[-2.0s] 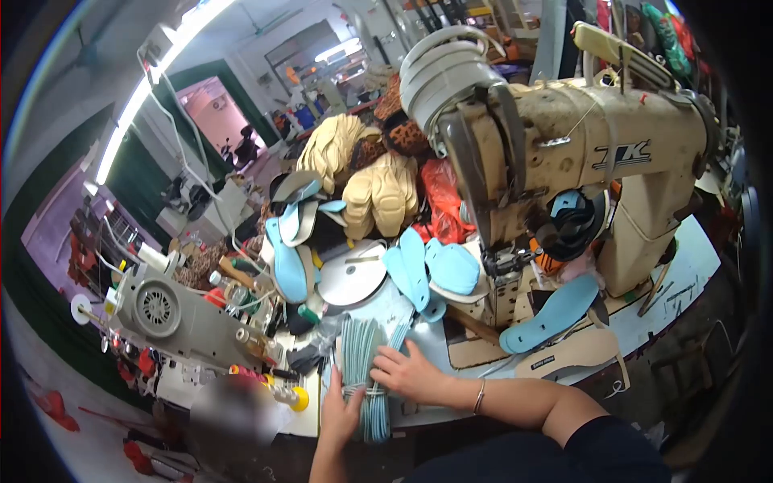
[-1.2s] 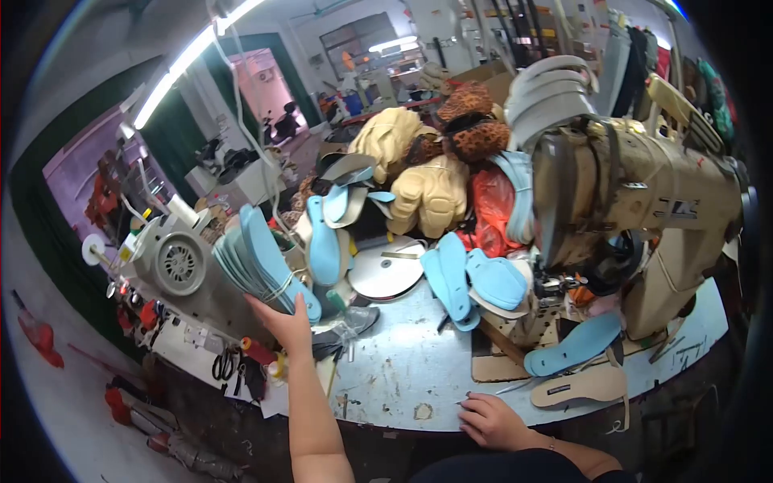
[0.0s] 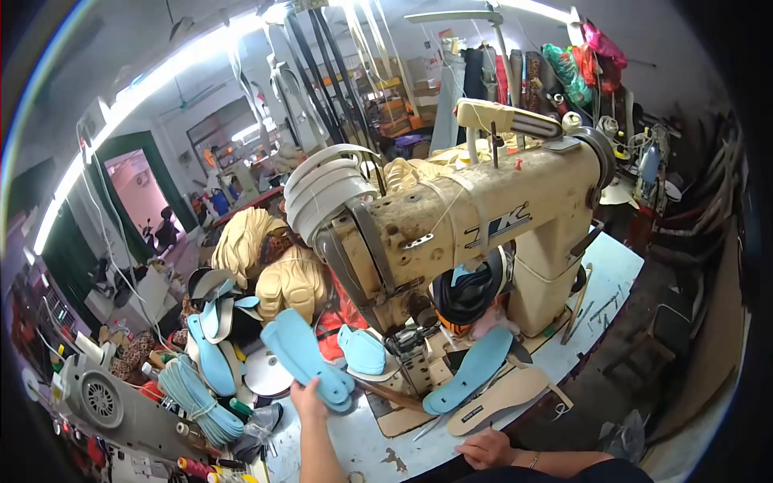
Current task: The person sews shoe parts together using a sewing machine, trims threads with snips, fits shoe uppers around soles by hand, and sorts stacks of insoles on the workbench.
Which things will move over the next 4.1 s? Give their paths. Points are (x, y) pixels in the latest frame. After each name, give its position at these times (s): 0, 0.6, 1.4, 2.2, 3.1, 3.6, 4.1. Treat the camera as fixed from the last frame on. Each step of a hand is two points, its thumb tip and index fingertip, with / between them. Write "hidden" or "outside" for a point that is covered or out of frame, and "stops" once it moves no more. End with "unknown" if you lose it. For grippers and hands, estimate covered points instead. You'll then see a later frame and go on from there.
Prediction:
loose stack of blue insoles: (306, 357) (282, 455) (282, 455) (282, 455) (279, 445) (283, 440) (285, 457)
blue insole: (470, 371) (470, 371) (468, 354) (320, 377) (313, 334) stops
blue insole with beige labelled side: (499, 400) (499, 400) (491, 356) (303, 393) (296, 362) stops
left hand: (320, 379)/(308, 369) (343, 442)/(328, 423) (466, 389)/(460, 361) (341, 412)/(285, 397) (302, 454)/(272, 442) (303, 454)/(272, 439) (372, 465)/(346, 440)
right hand: (464, 451)/(457, 450) (468, 445)/(464, 440) (475, 414)/(477, 396) (488, 405)/(483, 397) (541, 343)/(541, 334) (500, 350)/(503, 334) (464, 324)/(461, 302)

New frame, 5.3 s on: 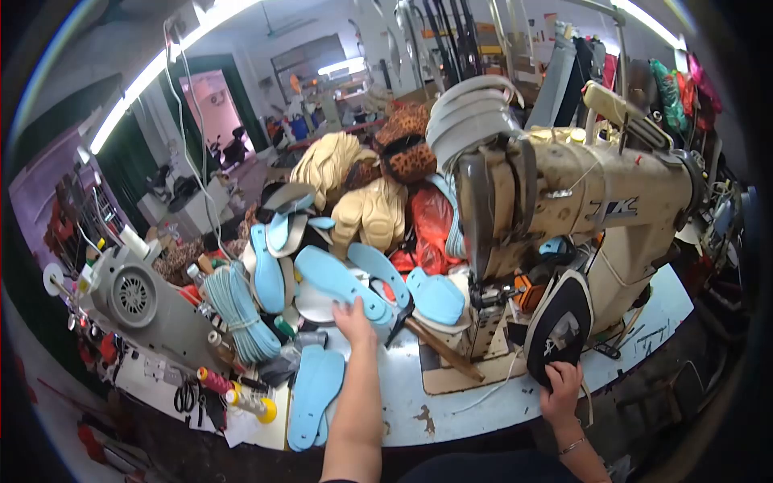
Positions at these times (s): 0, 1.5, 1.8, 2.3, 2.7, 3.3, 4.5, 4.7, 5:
loose stack of blue insoles: (315, 394) (300, 382) (368, 356) (303, 378) (302, 389) stops
blue insole with beige labelled side: (339, 283) (360, 364) hidden hidden hidden hidden hidden hidden hidden
stack of black shoe uppers: (559, 326) (559, 327) (559, 329) (566, 330) (562, 260) (552, 252) stops
black shoe upper with beige edge: hidden hidden hidden hidden hidden hidden (510, 379) (523, 364) (523, 364)
left hand: (358, 298)/(336, 295) (313, 392)/(271, 371) (378, 378)/(345, 349) (318, 405)/(287, 382) (426, 411)/(416, 386) (426, 410)/(421, 388) (431, 412)/(429, 393) (457, 419)/(454, 390) (511, 405)/(514, 369)
right hand: (546, 389)/(548, 369) (545, 389)/(548, 367) (545, 388)/(548, 368) (554, 386)/(551, 376) (570, 306)/(564, 294) (561, 292)/(551, 282) (495, 443)/(498, 433) (584, 358)/(586, 346) (595, 348)/(594, 336)

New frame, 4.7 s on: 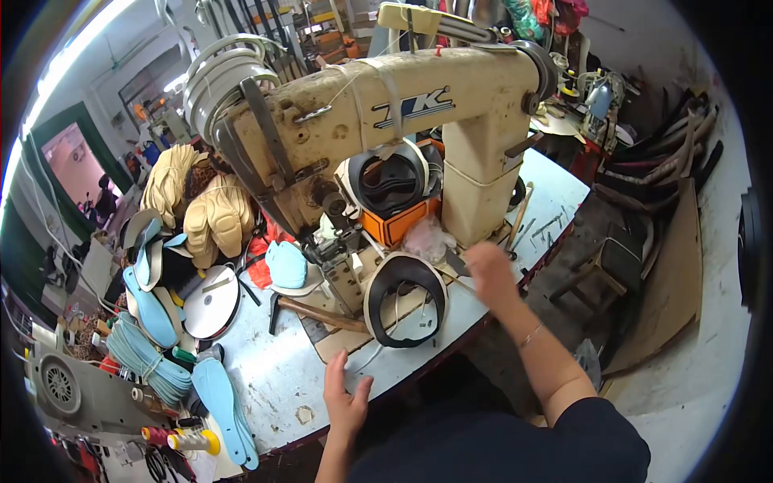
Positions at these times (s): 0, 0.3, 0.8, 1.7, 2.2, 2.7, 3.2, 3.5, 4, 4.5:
black shoe upper with beige edge: (405, 301) (405, 301) (375, 359) (366, 370) (361, 372) (333, 375) (336, 385) (329, 377) (334, 381) (351, 380)
blue insole with slots: hidden hidden hidden hidden hidden hidden hidden (276, 422) (247, 424) (329, 407)
metal thread snips: (493, 253) (485, 249) (397, 299) (346, 336) (344, 351) (340, 328) (350, 335) (341, 318) (351, 323) (340, 318)
left hand: (363, 378)/(343, 352) (404, 346)/(386, 310) (390, 420)/(405, 406) (334, 340)/(343, 338) (324, 331)/(334, 338) (210, 347)/(197, 349) (206, 370)/(194, 367) (208, 342)/(198, 334) (293, 419)/(272, 389) (316, 352)/(315, 349)
right hand: (471, 272)/(467, 259) (484, 258)/(478, 247) (388, 318)/(386, 303) (350, 344)/(352, 330) (346, 357)/(336, 336) (329, 341)/(330, 334) (342, 347)/(344, 341) (330, 339)/(330, 336) (341, 340)/(341, 337) (331, 334)/(328, 334)

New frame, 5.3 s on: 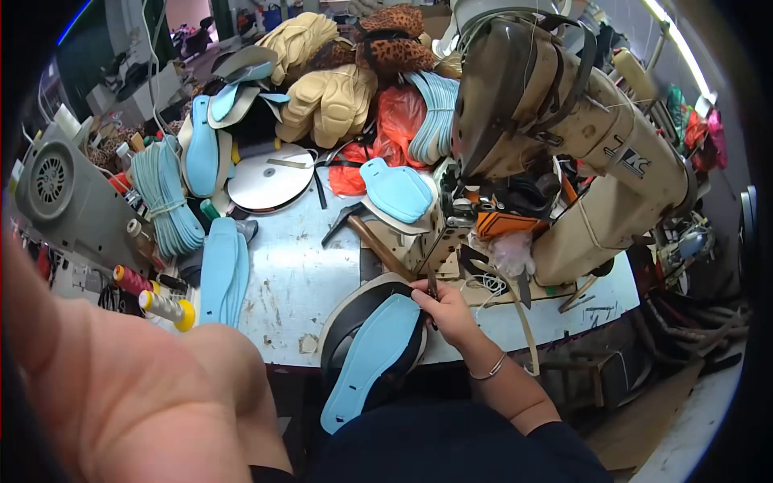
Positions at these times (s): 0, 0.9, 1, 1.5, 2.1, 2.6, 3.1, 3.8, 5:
black shoe upper with beige edge: (370, 342) (377, 336) (385, 334) (402, 333) (395, 326) (395, 323) (397, 325) (378, 264) (389, 250)
blue insole with slots: (371, 361) (371, 363) (375, 363) (366, 356) (380, 350) (379, 350) (359, 346) (373, 228) (377, 221)
metal thread snips: (432, 285) (431, 290) (433, 290) (436, 291) (434, 295) (434, 293) (438, 285) (473, 243) (631, 261)
left hand: (110, 353)/(43, 157) (339, 395)/(224, 175) (403, 318)/(384, 277) (385, 303)/(378, 296) (389, 294)/(382, 284) (391, 301)/(384, 296) (385, 288)/(396, 279) (433, 212)/(428, 201) (437, 205)/(439, 188)
right hand: (415, 295)/(410, 292) (414, 299)/(406, 295) (417, 299)/(410, 296) (416, 299)/(408, 297) (410, 305)/(409, 292) (412, 299)/(407, 291) (416, 292)/(410, 284) (449, 234)/(446, 242) (628, 246)/(636, 241)

